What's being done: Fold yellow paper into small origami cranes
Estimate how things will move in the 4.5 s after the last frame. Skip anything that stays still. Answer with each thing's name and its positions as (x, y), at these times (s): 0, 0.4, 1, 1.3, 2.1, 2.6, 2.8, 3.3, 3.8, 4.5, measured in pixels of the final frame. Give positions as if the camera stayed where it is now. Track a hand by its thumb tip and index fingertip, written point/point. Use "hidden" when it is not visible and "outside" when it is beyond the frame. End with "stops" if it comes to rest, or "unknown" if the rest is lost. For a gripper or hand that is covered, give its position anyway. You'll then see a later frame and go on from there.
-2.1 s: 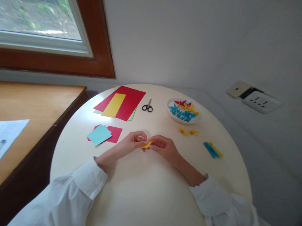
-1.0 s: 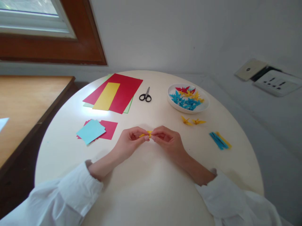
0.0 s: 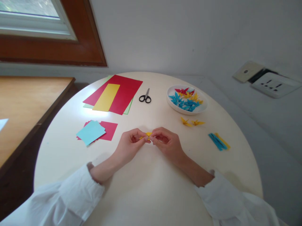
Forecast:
small folded yellow origami paper: (149, 134) (148, 135) (148, 136) (148, 135) (148, 136) (150, 136) (150, 139) stops
left hand: (150, 137)/(148, 140) (149, 139)/(147, 140) (147, 141)/(146, 141) (149, 139)/(148, 142) (149, 141)/(144, 140) (152, 139)/(143, 138) (153, 138)/(145, 136) (154, 140)/(151, 146) (153, 141)/(149, 146) (152, 140)/(147, 148)
right hand: (150, 138)/(152, 139) (150, 139)/(152, 140) (150, 139)/(152, 141) (149, 139)/(152, 141) (149, 139)/(152, 140) (148, 137)/(154, 143) (149, 137)/(154, 146) (151, 136)/(155, 145) (150, 136)/(155, 145) (152, 135)/(158, 147)

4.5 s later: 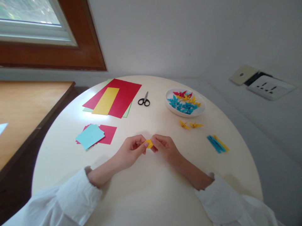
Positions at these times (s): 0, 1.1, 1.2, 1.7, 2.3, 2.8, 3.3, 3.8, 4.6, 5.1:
small folded yellow origami paper: (150, 144) (150, 143) (150, 143) (149, 144) (147, 144) (146, 138) (146, 137) stops
left hand: (151, 143)/(146, 151) (151, 145)/(148, 152) (151, 145)/(146, 152) (148, 141)/(144, 153) (148, 142)/(143, 152) (147, 137)/(146, 139) (148, 140)/(147, 138) (147, 140)/(146, 138) stops
right hand: (150, 139)/(156, 150) (151, 141)/(155, 149) (151, 141)/(155, 149) (150, 142)/(155, 151) (148, 140)/(154, 150) (149, 139)/(147, 140) (150, 140)/(149, 138) stops

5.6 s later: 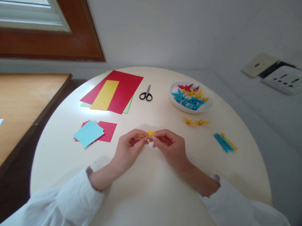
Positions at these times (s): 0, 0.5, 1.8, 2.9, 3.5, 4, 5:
left hand: (148, 138)/(148, 137) (151, 138)/(144, 132) (150, 140)/(147, 133) (149, 139)/(149, 141) (149, 138)/(145, 143) (150, 137)/(146, 137) (151, 138)/(149, 138)
right hand: (151, 138)/(153, 138) (151, 140)/(151, 141) (150, 141)/(154, 135) (150, 139)/(152, 141) (150, 138)/(152, 138) (151, 137)/(153, 138) (148, 141)/(151, 145)

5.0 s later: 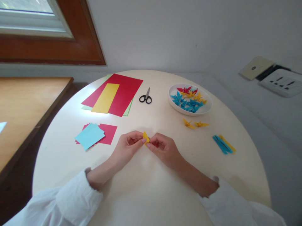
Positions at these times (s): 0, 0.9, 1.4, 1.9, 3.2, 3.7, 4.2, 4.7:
small folded yellow origami paper: (146, 137) (146, 144) (148, 137) stops
right hand: (148, 143)/(150, 147) (148, 144)/(147, 144) (150, 140)/(151, 140) stops

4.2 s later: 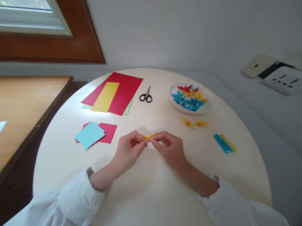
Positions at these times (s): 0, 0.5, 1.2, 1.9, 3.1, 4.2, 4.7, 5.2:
small folded yellow origami paper: (149, 137) (149, 137) (148, 140) (149, 139) (152, 148) (153, 144) stops
left hand: (150, 140)/(146, 144) (151, 142)/(147, 143) (150, 140)/(149, 146) (149, 140)/(146, 146) (153, 144)/(149, 152) (152, 143)/(147, 152) (152, 144)/(148, 155) (151, 143)/(144, 154)
right hand: (151, 140)/(151, 140) (152, 139)/(153, 140) (151, 143)/(150, 145) (150, 141)/(154, 137) (151, 140)/(156, 152) (158, 135)/(158, 149) (153, 137)/(159, 150) (153, 137)/(160, 150)

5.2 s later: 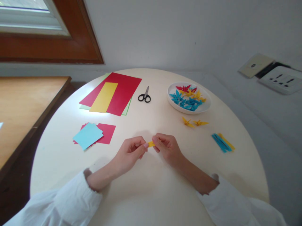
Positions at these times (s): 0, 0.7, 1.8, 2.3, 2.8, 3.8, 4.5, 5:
small folded yellow origami paper: (151, 144) (152, 141) (151, 144) (147, 137) (147, 137) (144, 136) (146, 137) (147, 139)
left hand: (149, 143)/(143, 154) (140, 140)/(136, 149) (149, 143)/(144, 153) (146, 137)/(146, 146) (146, 139)/(147, 140) (145, 138)/(143, 137) (147, 139)/(144, 140) (147, 140)/(144, 142)
right hand: (151, 137)/(158, 150) (156, 132)/(162, 147) (154, 134)/(159, 148) (149, 140)/(151, 142) (150, 140)/(150, 141) (148, 140)/(146, 140) stops

